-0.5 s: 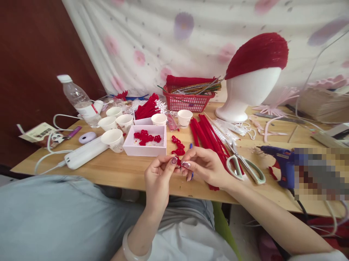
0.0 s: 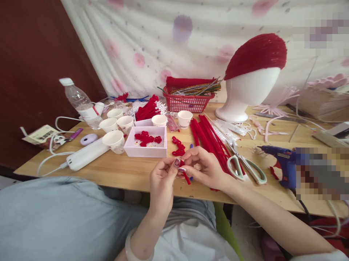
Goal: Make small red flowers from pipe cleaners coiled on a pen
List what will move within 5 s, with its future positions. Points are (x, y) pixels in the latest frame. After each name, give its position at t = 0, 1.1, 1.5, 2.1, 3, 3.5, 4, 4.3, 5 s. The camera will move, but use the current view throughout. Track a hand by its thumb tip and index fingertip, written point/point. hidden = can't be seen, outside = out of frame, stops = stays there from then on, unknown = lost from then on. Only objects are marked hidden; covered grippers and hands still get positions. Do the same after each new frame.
left hand: (183, 160)/(179, 162) (183, 160)/(184, 160) (184, 158)/(185, 165) (183, 160)/(183, 160) (182, 160)/(181, 161) (184, 161)/(181, 165) (182, 161)/(180, 165) (186, 166)/(181, 164) (175, 160)/(177, 161)
right hand: (180, 168)/(184, 161) (182, 156)/(184, 164) (184, 155)/(186, 163) (185, 151)/(191, 162) (182, 166)/(177, 155) (181, 164)/(180, 162) (190, 162)/(183, 171) (184, 160)/(180, 162) (185, 163)/(178, 167)

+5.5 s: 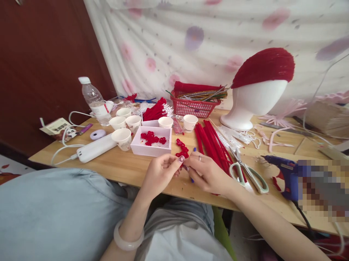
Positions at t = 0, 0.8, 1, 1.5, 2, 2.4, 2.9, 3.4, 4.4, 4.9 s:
red pipe cleaner flower with loose ends: (182, 162) (183, 165) (181, 167) (181, 158) (178, 162) (180, 162) (184, 162) (185, 163) (187, 161) (189, 158)
left hand: (184, 158)/(183, 165) (186, 161)/(186, 161) (180, 160)/(190, 162) (181, 158)/(182, 150) (179, 162)/(184, 155) (177, 161)/(184, 157) (178, 162)/(187, 156) (181, 159)/(186, 154) (186, 149)/(184, 158) (186, 156)/(188, 164)
right hand: (189, 167)/(185, 173) (186, 167)/(189, 173) (186, 161)/(194, 168) (187, 160)/(185, 168) (187, 160)/(186, 161) (187, 165)/(185, 168) (183, 160)/(185, 172) (187, 159)/(189, 170) (191, 158)/(189, 169) (190, 162)/(196, 171)

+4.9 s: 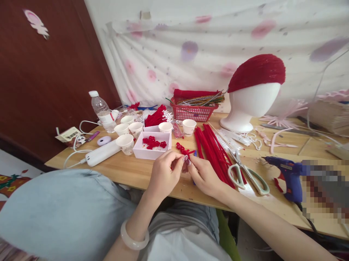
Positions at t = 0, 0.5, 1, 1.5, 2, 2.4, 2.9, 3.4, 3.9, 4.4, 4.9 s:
left hand: (183, 157)/(184, 164) (181, 157)/(185, 159) (185, 160)/(186, 163) (185, 163)/(187, 168) (190, 160)/(188, 166) (185, 159)/(186, 165) (181, 162)/(185, 163) (184, 162)/(189, 162) (181, 157)/(181, 164) (181, 159)/(180, 168) (178, 162)/(176, 170)
right hand: (187, 163)/(193, 172) (184, 158)/(190, 167) (188, 154)/(189, 158) (186, 151)/(190, 161) (190, 152)/(193, 162) (190, 152)/(191, 161) (187, 153)/(191, 158) (189, 154)/(192, 158) (186, 165)/(182, 157) (186, 164)/(184, 158) (185, 164)/(185, 161)

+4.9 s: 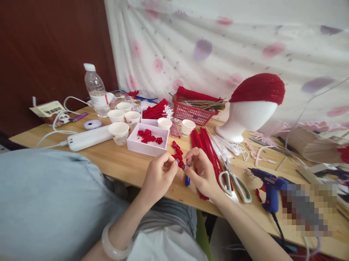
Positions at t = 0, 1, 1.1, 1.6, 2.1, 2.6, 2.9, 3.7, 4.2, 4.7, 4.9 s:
red pipe cleaner flower with loose ends: (181, 162) (173, 174) (175, 175) (182, 174) (183, 177) (183, 177) (184, 175) (181, 166) (179, 163) (181, 168) (176, 168)
left hand: (176, 162)/(174, 170) (175, 170)/(171, 182) (177, 170)/(172, 181) (179, 174)/(179, 185) (180, 166)/(178, 183) (177, 170)/(177, 185) (179, 165)/(177, 183) (179, 170)/(182, 174) (172, 169)/(176, 176) (181, 171)/(175, 177) (177, 170)/(174, 177)
right hand: (184, 165)/(185, 162) (177, 177)/(175, 183) (177, 178)/(177, 183) (188, 179)/(194, 191) (187, 174)/(191, 187) (186, 173)/(190, 185) (191, 163)/(192, 179) (185, 164)/(187, 175) (177, 167)/(180, 172) (183, 171)/(183, 175) (187, 161)/(186, 173)

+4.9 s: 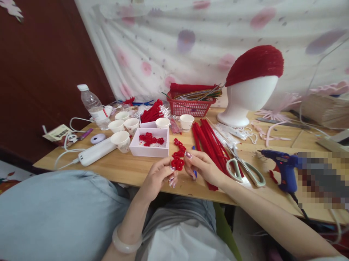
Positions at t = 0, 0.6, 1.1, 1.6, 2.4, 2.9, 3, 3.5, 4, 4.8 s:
red pipe cleaner flower with loose ends: (177, 165) (182, 165) (182, 164) (181, 164) (184, 164) (186, 162) (186, 162) (185, 165) stops
left hand: (177, 166)/(177, 173) (178, 169)/(184, 166) (175, 168)/(182, 164) (175, 165)/(181, 167) (180, 166)/(181, 169) (184, 166)/(180, 180) (184, 168)/(182, 183) (183, 168)/(181, 183) (181, 167)/(181, 180) (179, 165)/(181, 175)
right hand: (185, 156)/(188, 167) (182, 157)/(184, 162) (184, 160)/(183, 161) (182, 159)/(183, 161) (183, 157)/(187, 162) (187, 156)/(190, 162) (187, 157)/(190, 162) (187, 155)/(182, 157) (185, 159)/(184, 159) (186, 159)/(189, 155)

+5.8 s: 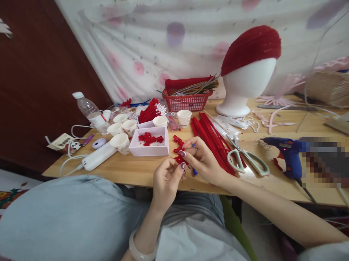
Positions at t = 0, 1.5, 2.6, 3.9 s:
left hand: (185, 163)/(183, 171) (174, 165)/(176, 175) (177, 161)/(176, 169) (181, 165)/(181, 174)
right hand: (183, 152)/(186, 151) (178, 159)/(183, 172) (182, 152)/(189, 166) (180, 155)/(188, 166)

